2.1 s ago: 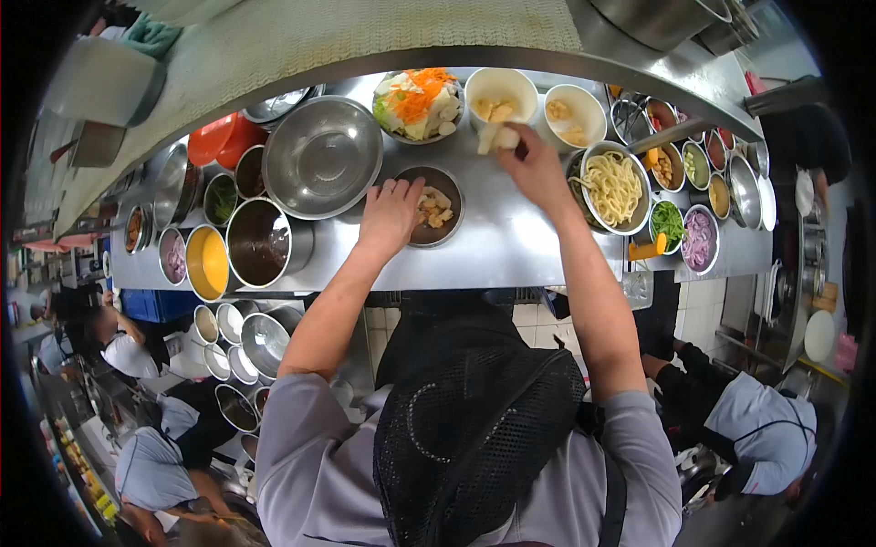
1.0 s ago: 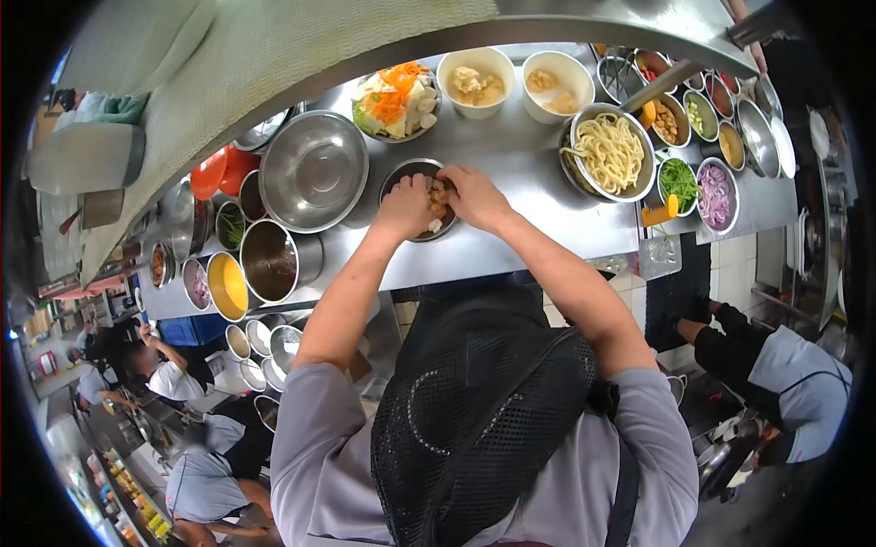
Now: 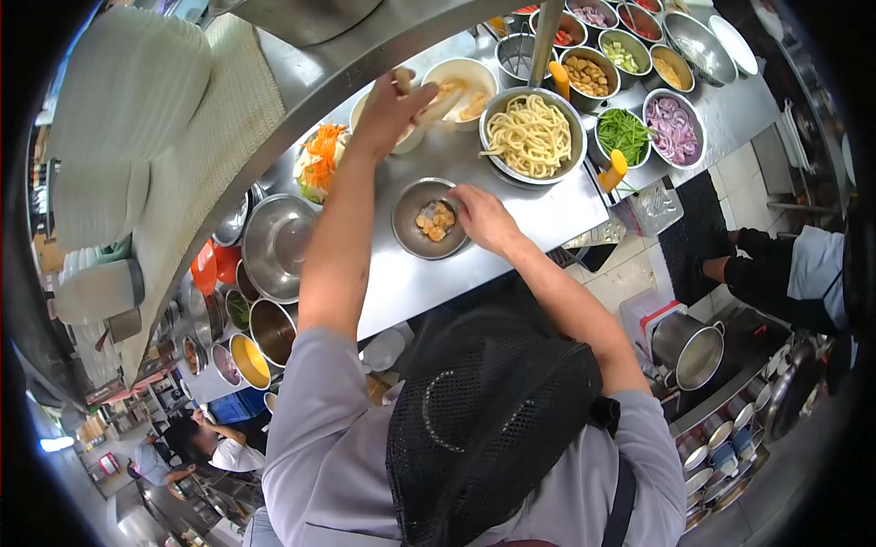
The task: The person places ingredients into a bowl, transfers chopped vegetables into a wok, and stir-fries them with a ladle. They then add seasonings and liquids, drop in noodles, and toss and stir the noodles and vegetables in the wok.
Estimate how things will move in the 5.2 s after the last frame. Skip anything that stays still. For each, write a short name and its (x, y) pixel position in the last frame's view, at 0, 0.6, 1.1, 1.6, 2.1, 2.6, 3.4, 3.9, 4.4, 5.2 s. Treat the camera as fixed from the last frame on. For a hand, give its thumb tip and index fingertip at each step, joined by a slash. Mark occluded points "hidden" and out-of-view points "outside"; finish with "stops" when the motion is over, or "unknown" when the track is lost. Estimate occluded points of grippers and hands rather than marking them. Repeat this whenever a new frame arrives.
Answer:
small steel bowl: (431, 219) (431, 219) (431, 219) (431, 219) (431, 219) (375, 220) (369, 221) stops
chopped cabbage and carrots: (322, 160) (322, 160) (322, 160) (322, 160) (322, 160) (322, 160) (322, 160) (322, 160) (324, 157) (305, 142)
white squid strips: (438, 103) (464, 97) (464, 97) (464, 97) (464, 97) (464, 97) hidden hidden hidden hidden
golden-brown seafood pieces: (435, 222) (435, 222) (453, 215) (428, 218) (460, 97) (450, 99) hidden hidden hidden hidden
left hand: (438, 88)/(411, 73) (386, 71)/(384, 64) (428, 222)/(430, 199) (378, 133)/(360, 113) (384, 226)/(364, 213) (370, 254)/(373, 258) (590, 431)/(589, 424) (511, 293)/(502, 278) (343, 167)/(343, 160) (344, 186)/(335, 165)
right hand: (465, 203)/(453, 193) (466, 204)/(456, 192) (446, 216)/(431, 185) (412, 215)/(416, 206) (425, 98)/(431, 80) (519, 306)/(525, 291) (542, 540)/outside (541, 544)/(549, 546) outside (553, 537)/(554, 533)

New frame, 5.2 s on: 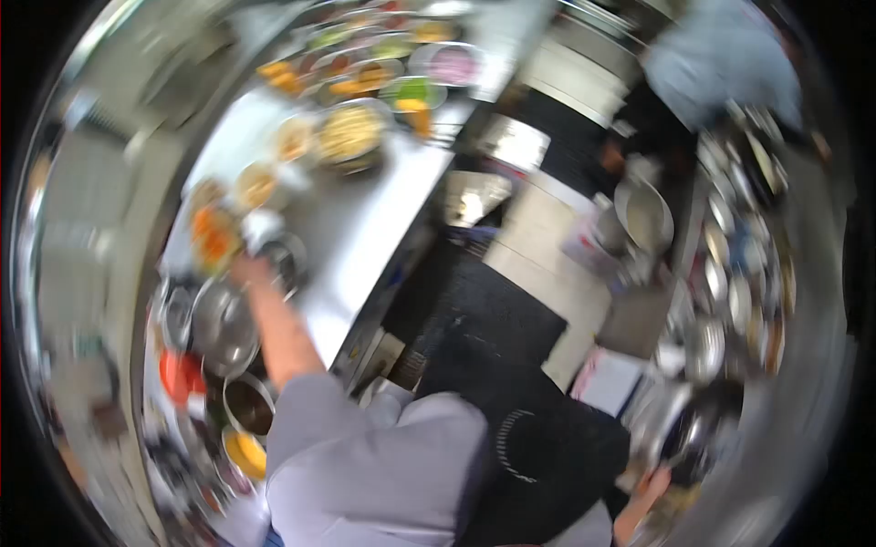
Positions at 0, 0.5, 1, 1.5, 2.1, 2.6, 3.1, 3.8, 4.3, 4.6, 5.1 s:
medium steel vegetable bowl: (215, 239) (369, 227) (718, 385) (748, 447) (725, 345) (305, 255) (267, 242) hidden hidden hidden hidden
chopped cabbage and carrots: (212, 235) (351, 210) (703, 356) (710, 443) (699, 429) stops
long steel ladle with wooden grip: hidden (685, 475) (679, 465) (666, 501) (684, 474) (690, 454) (678, 481) (682, 479) (695, 449) (682, 480) (675, 489)
left hand: (253, 257)/(241, 246) (362, 265)/(362, 246) (700, 369)/(702, 359) (741, 428)/(744, 430) (702, 337)/(699, 310) (317, 273)/(305, 269) (320, 248)/(322, 252) (682, 438)/(695, 438) (672, 446)/(686, 450) stops
right hand: (661, 459)/(658, 456) (671, 471)/(672, 476) (648, 495)/(656, 488) (628, 533)/(644, 524) (666, 482)/(676, 479) (653, 473)/(668, 467) (656, 501)/(674, 490) (652, 498)/(660, 496) (669, 470)/(678, 469) (648, 521)/(666, 511) (642, 516)/(654, 513)

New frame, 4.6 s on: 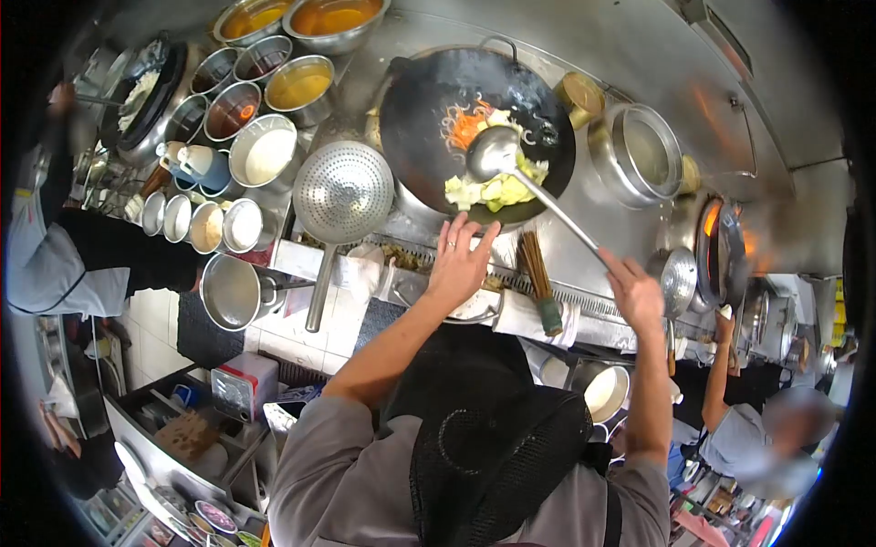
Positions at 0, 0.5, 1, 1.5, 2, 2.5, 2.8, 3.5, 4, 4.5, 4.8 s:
long steel ladle with wooden grip: (553, 205) (569, 196) (527, 174) (553, 171) (244, 119) (251, 92) (248, 88) (391, 92) (516, 181) (617, 247) (553, 196)
left hand: (482, 252)/(497, 221) (483, 255)/(499, 221) (479, 260)/(497, 220) (449, 266)/(452, 230) (236, 248)/(230, 233) (234, 261)/(229, 250) (223, 260)/(220, 249) (278, 266)/(280, 255) (366, 280)/(345, 258) (373, 276)/(344, 256) (458, 252)/(456, 221)
right hand: (615, 274)/(604, 245) (607, 258)/(607, 230) (559, 230)/(559, 203) (578, 249)/(584, 221) (271, 144)/(266, 131) (258, 112)/(263, 106) (254, 103)/(260, 102) (434, 132)/(427, 118) (578, 241)/(559, 210) (673, 305)/(661, 270) (572, 264)/(578, 237)

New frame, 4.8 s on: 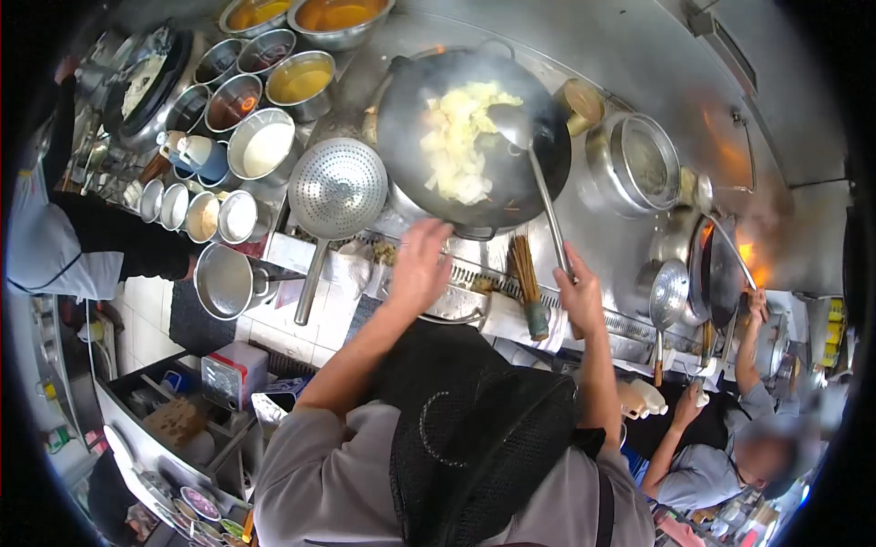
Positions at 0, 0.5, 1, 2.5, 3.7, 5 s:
chopped cabbage and carrots: (463, 139) (463, 139) (463, 139) (463, 139) (474, 148) (453, 180)
long steel ladle with wooden grip: (545, 202) (486, 177) (570, 213) (566, 226) (527, 265) (742, 228)
black wok: (474, 138) (474, 138) (474, 138) (472, 142) (469, 174) (462, 178)
small white cloth: (350, 268) (350, 268) (350, 268) (450, 236) (437, 294) (417, 291)
left hand: (446, 253)/(445, 222) (475, 234)/(475, 230) (478, 234)/(474, 228) (459, 218)/(462, 218) (448, 279)/(448, 275) (428, 277)/(424, 269)
right hand: (560, 270)/(568, 244) (520, 239)/(518, 208) (583, 287)/(591, 257) (581, 308)/(590, 281) (558, 339)/(564, 306) (748, 227)/(748, 235)

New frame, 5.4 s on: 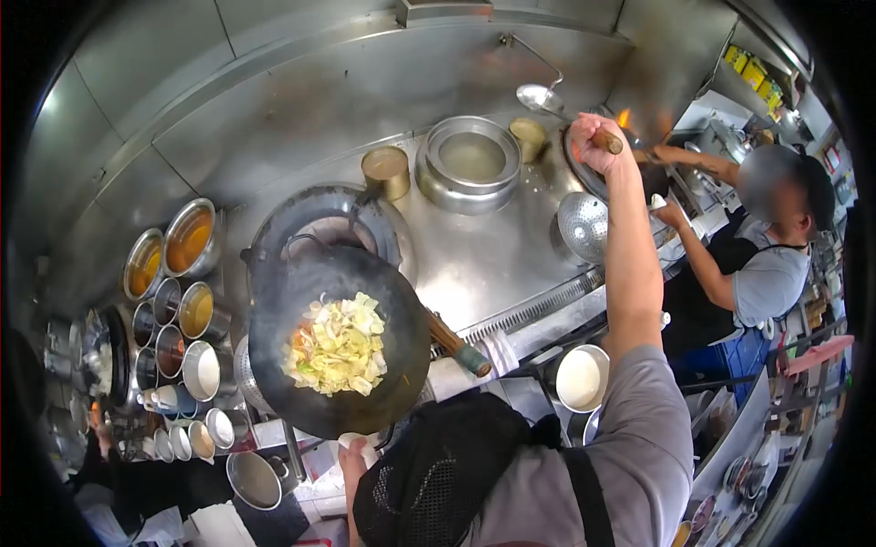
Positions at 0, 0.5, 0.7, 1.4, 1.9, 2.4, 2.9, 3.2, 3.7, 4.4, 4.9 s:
long steel ladle with wooden grip: (567, 116) (581, 125) (583, 127) (579, 102) (575, 103) (574, 102) (576, 106) (575, 110) (579, 107) (572, 118) (576, 112)
right hand: (581, 107)/(592, 117) (592, 115)/(602, 120) (593, 117)/(604, 121) (594, 84)/(604, 91) (595, 87)/(604, 92) (592, 84)/(599, 88) (595, 86)/(602, 93) (593, 89)/(599, 95) (601, 89)/(607, 96) (594, 101)/(597, 107) (600, 95)/(602, 100)

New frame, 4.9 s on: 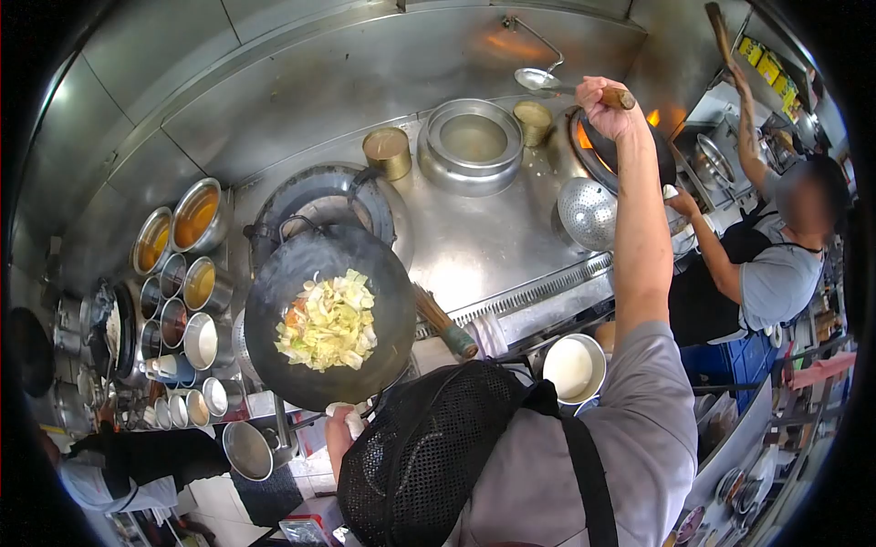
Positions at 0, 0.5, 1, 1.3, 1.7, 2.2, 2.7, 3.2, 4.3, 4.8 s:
chopped cabbage and carrots: (327, 321) (327, 320) (326, 321) (326, 321) (326, 321) (327, 320) (326, 320) (325, 319) (302, 263) (304, 265)
long steel ladle with wooden grip: (567, 90) (567, 89) (568, 87) (568, 87) (568, 87) (570, 87) (564, 95) (562, 96) (434, 193) (346, 241)
black wok: (330, 319) (330, 318) (329, 318) (330, 318) (329, 318) (330, 318) (329, 318) (329, 317) (308, 249) (305, 254)
small white cloth: (345, 417) (346, 417) (347, 418) (347, 416) (347, 418) (347, 418) (347, 417) (344, 416) (336, 320) (331, 324)
left hand: (361, 415)/(351, 404) (359, 414)/(352, 406) (350, 408)/(353, 406) (356, 413)/(354, 407) (359, 418)/(352, 406) (364, 420)/(351, 405) (358, 417)/(351, 404) (350, 411)/(350, 408) (330, 307)/(332, 305) (326, 311)/(330, 310)
right hand: (592, 73)/(594, 78) (591, 70)/(595, 76) (592, 68)/(596, 73) (593, 68)/(596, 72) (593, 68)/(597, 74) (592, 69)/(596, 74) (584, 76)/(588, 81) (581, 79)/(586, 84) (475, 185)/(477, 198) (366, 270)/(372, 245)

